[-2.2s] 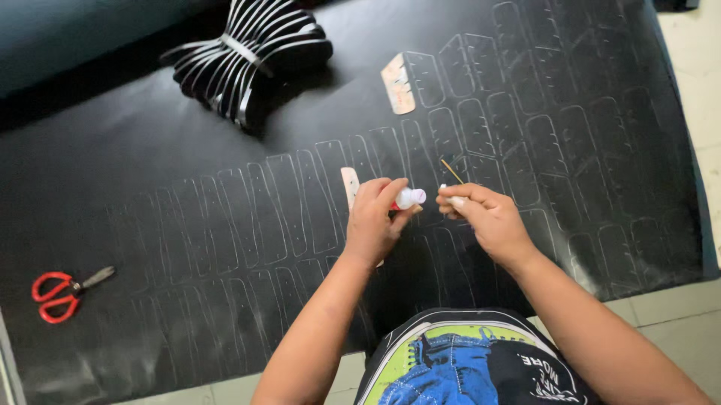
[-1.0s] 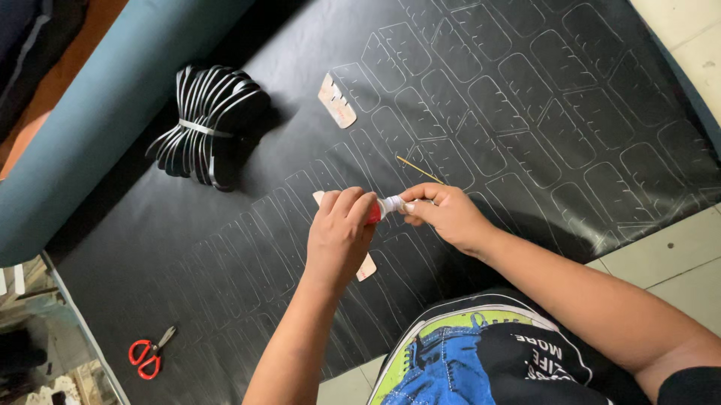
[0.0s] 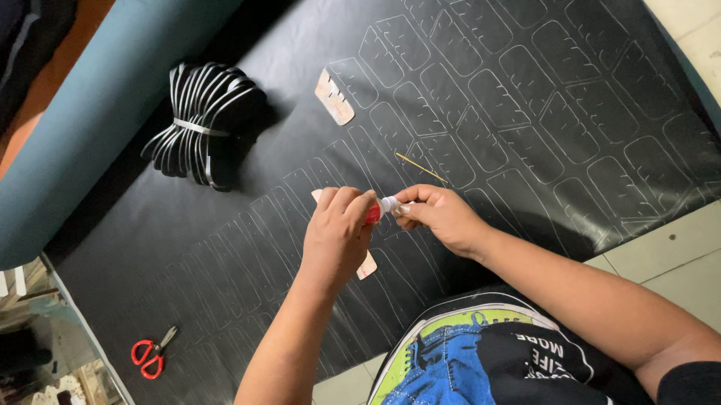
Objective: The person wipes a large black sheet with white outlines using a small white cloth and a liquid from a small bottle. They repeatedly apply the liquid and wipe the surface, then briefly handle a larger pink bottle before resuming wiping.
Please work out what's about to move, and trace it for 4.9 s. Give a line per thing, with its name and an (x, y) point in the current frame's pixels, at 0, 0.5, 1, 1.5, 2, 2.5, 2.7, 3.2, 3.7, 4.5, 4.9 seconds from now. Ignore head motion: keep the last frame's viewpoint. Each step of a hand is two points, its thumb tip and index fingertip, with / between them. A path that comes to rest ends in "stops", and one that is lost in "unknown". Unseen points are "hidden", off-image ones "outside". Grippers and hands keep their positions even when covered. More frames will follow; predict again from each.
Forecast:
small white bottle with red label: (377, 209) (377, 211) (372, 210) (345, 197) stops
small white cloth: (402, 209) (402, 211) (409, 206) (405, 159) (396, 154) (373, 116) (390, 135) (383, 126) (371, 135) (365, 127) (368, 132)
left hand: (376, 223)/(374, 194) (378, 228)/(373, 198) (384, 226)/(367, 196) (363, 198)/(340, 185) stops
right hand: (403, 205)/(392, 206) (403, 207)/(393, 207) (412, 204)/(402, 203) (408, 163)/(408, 158) (397, 156)/(397, 153) (377, 117)/(374, 116) (396, 132)/(392, 131) (393, 130)/(389, 129) (377, 130)/(372, 131) (377, 132)/(367, 129) (381, 139)/(372, 138)

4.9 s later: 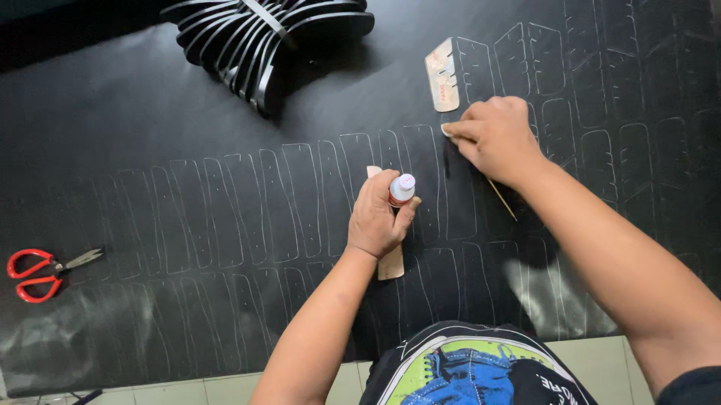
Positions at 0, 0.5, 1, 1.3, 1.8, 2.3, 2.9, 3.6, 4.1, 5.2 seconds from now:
small white cloth: (446, 129) (445, 158) (450, 206) (451, 199) (452, 234) (457, 239) (474, 228) (478, 217) (477, 231) (502, 215)
right hand: (456, 143)/(447, 137) (456, 175)/(445, 164) (464, 222)/(448, 211) (464, 221)/(448, 210) (470, 248)/(450, 240) (475, 249)/(455, 244) (490, 241)/(475, 234) (476, 228)/(477, 222) (476, 238)/(477, 230) (507, 214)/(502, 216)

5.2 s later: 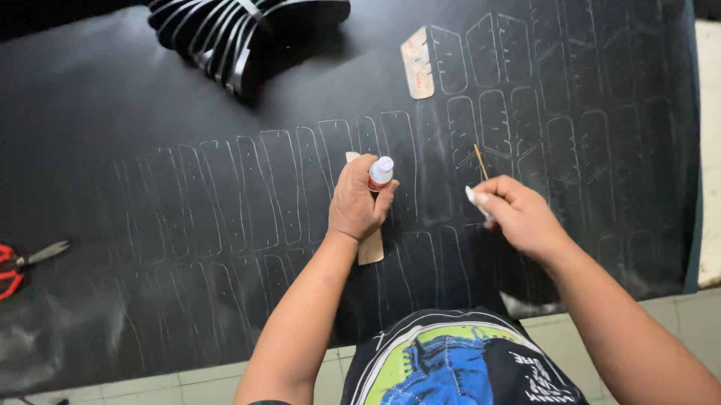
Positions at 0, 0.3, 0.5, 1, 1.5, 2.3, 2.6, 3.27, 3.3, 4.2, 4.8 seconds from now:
small white bottle with red label: (381, 173) (372, 165) (371, 177) (384, 221) (392, 220) (409, 229) (412, 232) (340, 246) (336, 247) stops
small white cloth: (474, 198) (452, 145) (426, 118) (410, 158) (429, 167) (427, 218) (423, 223) (411, 127) (410, 116) (411, 169) (412, 181)
left hand: (393, 185)/(376, 160) (387, 177)/(367, 156) (388, 182)/(363, 166) (402, 220)/(374, 205) (408, 223)/(381, 208) (407, 240)/(406, 217) (406, 242)/(411, 219) (360, 238)/(331, 231) (356, 238)/(327, 232) (350, 244)/(324, 234) (354, 244)/(325, 233)
right hand: (479, 197)/(474, 200) (456, 149)/(449, 142) (432, 122)/(429, 114) (419, 160)/(412, 162) (435, 170)/(426, 171) (431, 214)/(413, 208) (427, 218)/(408, 212) (415, 134)/(412, 126) (413, 122)/(410, 115) (429, 178)/(420, 173) (424, 183)/(413, 179)

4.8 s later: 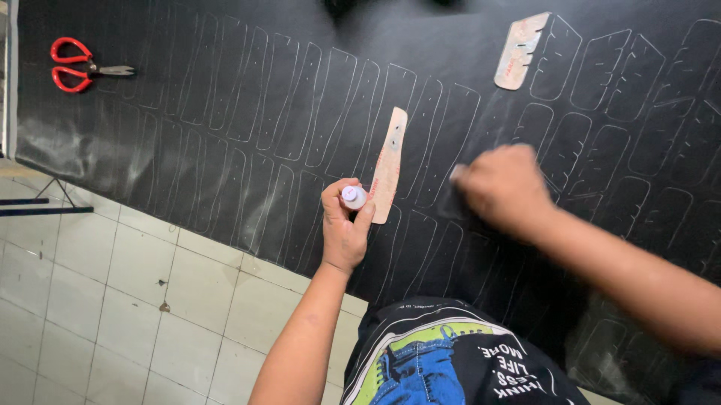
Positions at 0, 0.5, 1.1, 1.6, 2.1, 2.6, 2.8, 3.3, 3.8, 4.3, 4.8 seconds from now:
small white bottle with red label: (353, 199) (352, 199) (352, 200) (363, 194) (387, 167) stops
small white cloth: (456, 173) (481, 128) (504, 102) (506, 100) (479, 112) (511, 88) (493, 108) (504, 92) (517, 99) (486, 127) (509, 100)
short notched beige pattern template: (520, 51) (520, 51) (520, 51) (520, 51) (522, 45) (524, 9) stops
left hand: (372, 205)/(352, 182) (371, 206)/(353, 182) (370, 205)/(351, 182) (380, 199)/(359, 178) (405, 172)/(385, 149) stops
right hand: (466, 182)/(458, 172) (474, 151)/(471, 152) (496, 124)/(491, 124) (499, 125)/(495, 121) (487, 120)/(485, 109) (521, 90)/(516, 81) (502, 115)/(500, 106) (506, 107)/(502, 100) (510, 127)/(506, 117) (492, 131)/(492, 125) (505, 124)/(498, 122)

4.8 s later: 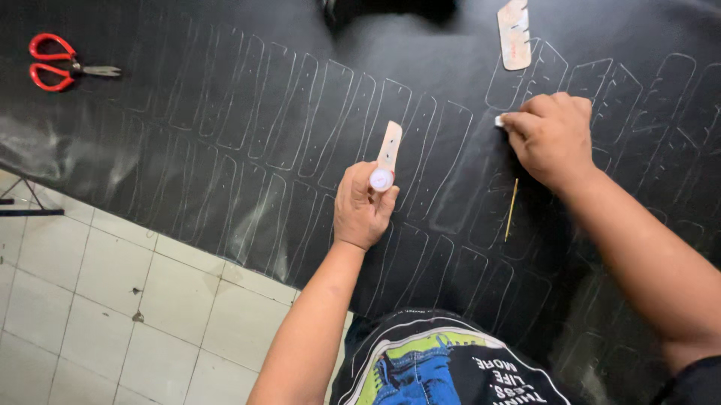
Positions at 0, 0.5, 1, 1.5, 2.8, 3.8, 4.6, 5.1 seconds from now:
small white bottle with red label: (381, 181) (381, 181) (380, 180) (380, 181) (381, 180) (416, 234) (441, 218) (448, 215)
small white cloth: (499, 120) (434, 221) (432, 219) (447, 225) (482, 167) (442, 254) (448, 232) (447, 228)
left hand: (397, 186)/(376, 164) (396, 187)/(377, 164) (397, 186)/(377, 164) (398, 187)/(377, 165) (397, 186)/(378, 163) (415, 250)/(424, 223) (426, 223)/(455, 209) (432, 214)/(452, 209)
right hand: (495, 143)/(488, 141) (448, 220)/(439, 212) (447, 219)/(436, 210) (460, 237)/(444, 229) (474, 176)/(483, 185) (447, 258)/(447, 243) (450, 233)/(453, 214) (451, 226)/(452, 211)

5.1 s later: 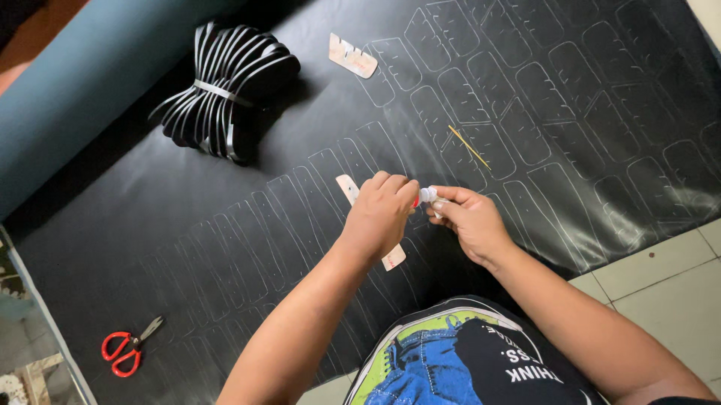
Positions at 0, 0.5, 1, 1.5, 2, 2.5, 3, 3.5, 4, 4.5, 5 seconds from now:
small white bottle with red label: (418, 198) (366, 184) (328, 193) (331, 194) stops
small white cloth: (437, 206) (461, 190) (455, 190) (448, 179) (449, 174) (434, 152) (428, 152) (416, 150) (417, 160) (419, 178) (441, 211)
left hand: (408, 208)/(415, 192) (377, 198)/(362, 171) (345, 196)/(321, 178) (348, 197)/(325, 180) stops
right hand: (437, 202)/(428, 192) (458, 192)/(461, 186) (453, 193)/(456, 191) (448, 184)/(451, 182) (449, 178)/(450, 175) (438, 158)/(433, 152) (433, 158)/(429, 154) (425, 156)/(417, 151) (424, 163)/(418, 159) (430, 183)/(421, 181) (448, 215)/(438, 212)

